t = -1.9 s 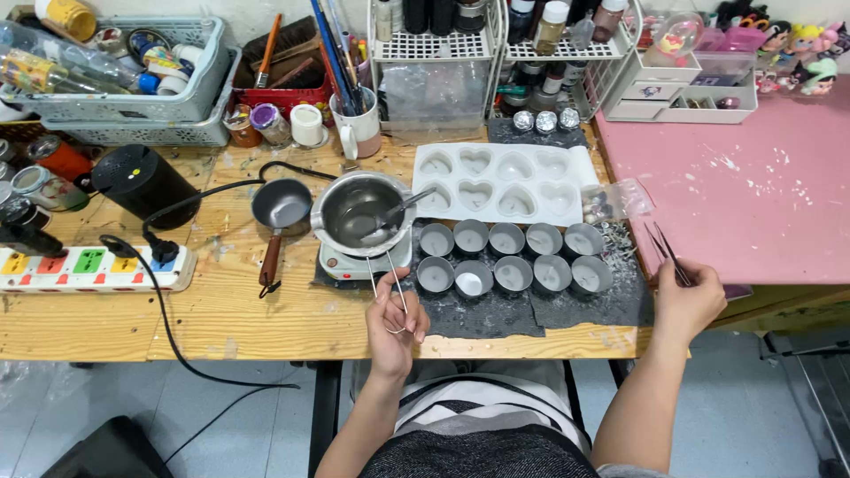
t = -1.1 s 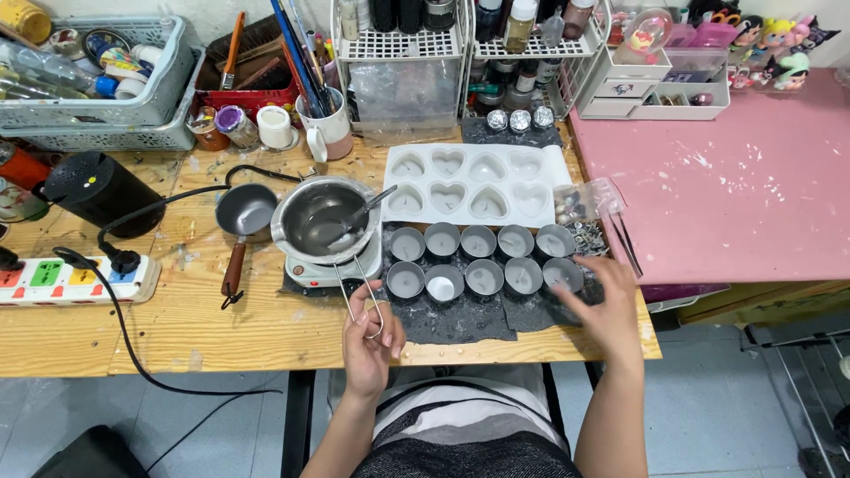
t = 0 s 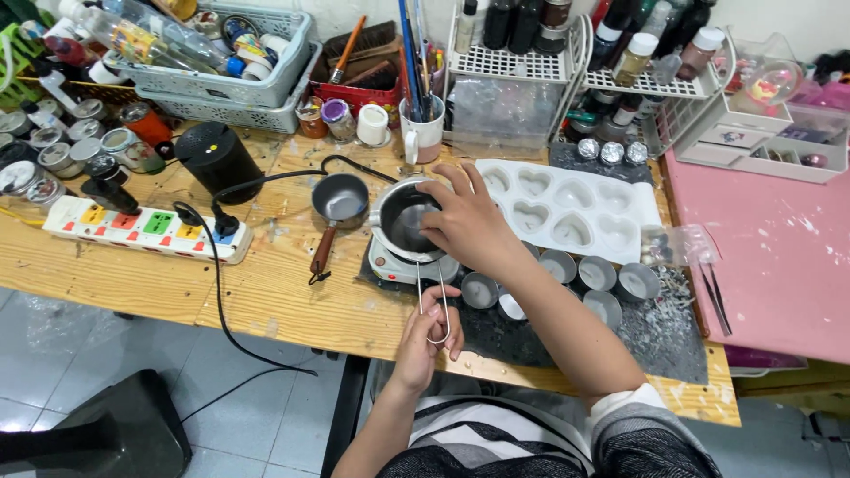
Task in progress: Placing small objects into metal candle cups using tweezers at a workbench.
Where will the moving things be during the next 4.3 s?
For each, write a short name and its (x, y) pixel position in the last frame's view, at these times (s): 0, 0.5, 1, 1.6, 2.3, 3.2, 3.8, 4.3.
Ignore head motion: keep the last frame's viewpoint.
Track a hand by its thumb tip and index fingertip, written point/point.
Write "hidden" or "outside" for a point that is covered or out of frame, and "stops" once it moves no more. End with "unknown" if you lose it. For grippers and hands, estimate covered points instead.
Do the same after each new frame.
metal spoon: (459, 220) (459, 220) (447, 208) (445, 217) (457, 207) (456, 213) (434, 218) (437, 198)
right hand: (426, 237)/(428, 230) (478, 213)/(499, 189) (462, 192)/(462, 189) (476, 196)/(477, 195) (486, 166)/(480, 178) (480, 175)/(477, 181) (464, 220)/(458, 214) (464, 216)/(465, 209)

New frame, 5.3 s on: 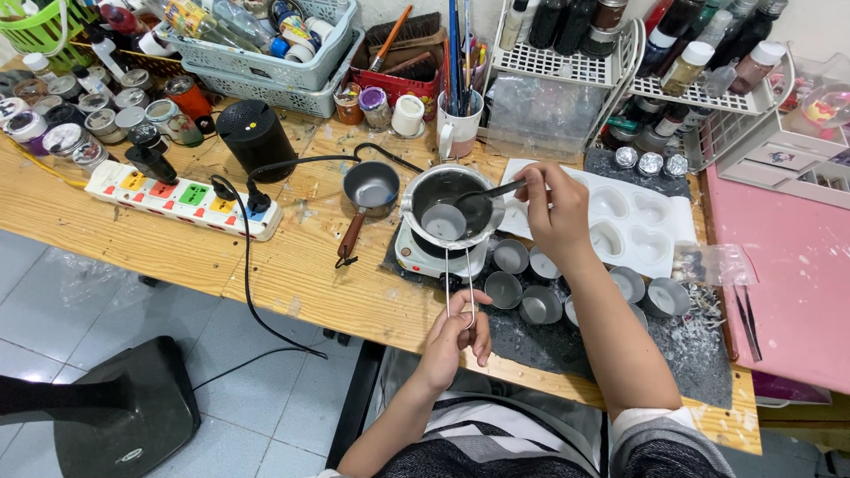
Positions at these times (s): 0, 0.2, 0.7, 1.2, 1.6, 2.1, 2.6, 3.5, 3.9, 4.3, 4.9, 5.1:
metal spoon: (487, 194) (491, 190) (491, 186) (485, 185) (488, 194) (481, 195) (468, 204) (469, 211) (462, 215) (463, 213) (466, 215) (475, 211)
small metal candle cup: (444, 222) (442, 222) (439, 220) (434, 217) (434, 216) (449, 213) (455, 209) (456, 218) (447, 219) (451, 213) (450, 223) (468, 216)
left hand: (467, 314)/(489, 304) (468, 315)/(489, 305) (469, 314)/(489, 304) (469, 315)/(490, 303) (469, 314)/(489, 302) (469, 315)/(489, 303) (468, 315)/(489, 303) (469, 313)/(490, 305) (458, 297)/(481, 290) (469, 260)/(462, 276) stops
right hand: (527, 173)/(520, 180) (536, 173)/(526, 179) (547, 179)/(533, 186) (547, 185)/(532, 188) (543, 191)/(525, 191) (515, 188)/(511, 193) (483, 211)/(485, 206) (492, 216)/(488, 211) (486, 215)/(480, 211) (485, 214)/(484, 207) (489, 211)/(485, 208) (493, 203)/(496, 201)

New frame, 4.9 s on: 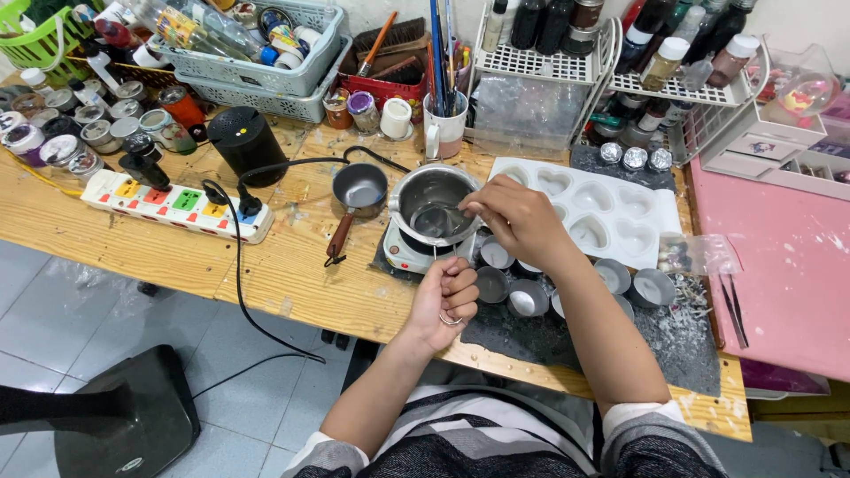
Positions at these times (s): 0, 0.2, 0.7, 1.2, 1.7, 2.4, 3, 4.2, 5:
metal spoon: (449, 212) (456, 208) (451, 200) (448, 206) (448, 209) (453, 215) (456, 206) (460, 204) (464, 198)
small metal candle cup: (433, 220) (450, 213) (440, 207) (437, 214) (439, 216) (442, 226) (447, 215) (447, 210) (454, 211)
right hand: (471, 208)/(467, 205) (474, 200)/(477, 198) (470, 201)/(471, 197) (470, 204)/(470, 200) (469, 206)/(469, 201) (475, 204)/(472, 203) (477, 202)/(475, 196) (477, 201)/(479, 196) (486, 191)/(486, 190)

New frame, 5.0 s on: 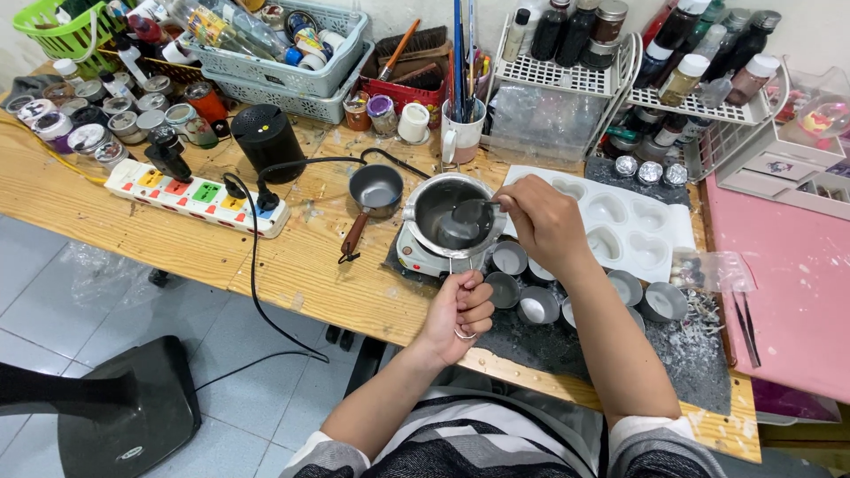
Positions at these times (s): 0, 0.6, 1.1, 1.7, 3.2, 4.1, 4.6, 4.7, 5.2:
metal spoon: (479, 206) (471, 217) (468, 221) (475, 211) (467, 220) (468, 212) (469, 217) (461, 216) (462, 223)
small metal candle cup: (469, 218) (463, 221) (460, 225) (462, 222) (453, 218) (457, 215) (460, 225) (452, 221) (448, 221)
right hand: (501, 199)/(502, 198) (486, 211)/(489, 207) (480, 216)/(482, 211) (488, 208)/(491, 207) (484, 211)/(483, 209) (484, 215)/(486, 211) (484, 213)/(486, 210) (481, 217)/(478, 211) (483, 218)/(477, 211)

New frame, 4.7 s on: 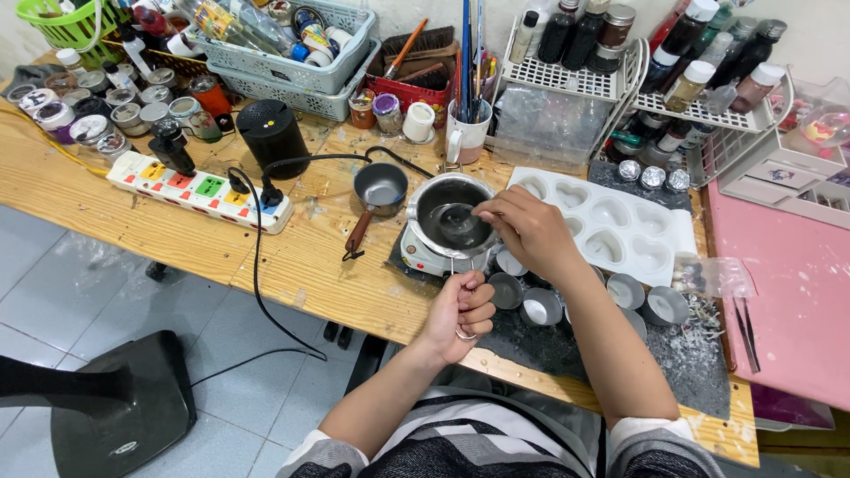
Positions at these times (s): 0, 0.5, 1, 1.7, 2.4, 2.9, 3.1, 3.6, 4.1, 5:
metal spoon: (466, 215) (467, 223) (465, 218) (484, 225) (470, 219) (466, 217) (469, 217) (464, 225) (455, 224) (479, 242)
small metal candle cup: (457, 220) (454, 220) (450, 218) (466, 231) (462, 224) (460, 228) (453, 229) (456, 227) (458, 229) (460, 237)
right hand: (486, 217)/(483, 211) (489, 218)/(483, 211) (489, 219)/(483, 212) (502, 215)/(498, 216) (488, 218)/(488, 215) (474, 204)/(473, 203) (490, 201)/(485, 207) (482, 229)/(481, 223) (452, 219)/(458, 214) (499, 283)/(494, 270)

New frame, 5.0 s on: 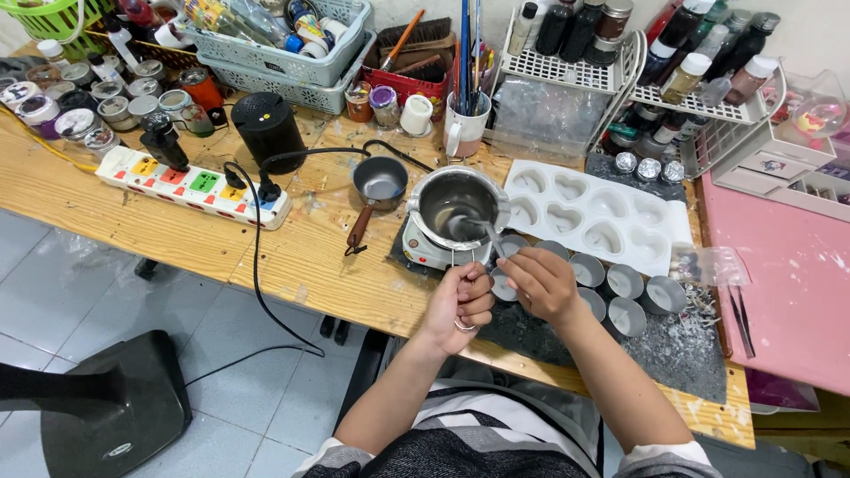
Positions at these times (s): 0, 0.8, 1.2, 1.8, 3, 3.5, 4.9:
metal spoon: (486, 231) (474, 217) (470, 220) (482, 205) (480, 204) (500, 213) (503, 211)
small metal candle cup: (465, 227) (462, 220) (457, 220) (461, 214) (452, 216) (453, 216) (444, 213)
right hand: (505, 271)/(502, 258) (489, 221)/(489, 219) (490, 218)/(487, 218) (508, 200)/(501, 203) (504, 200)/(498, 202) (528, 234)/(525, 225) (544, 194)/(529, 203)

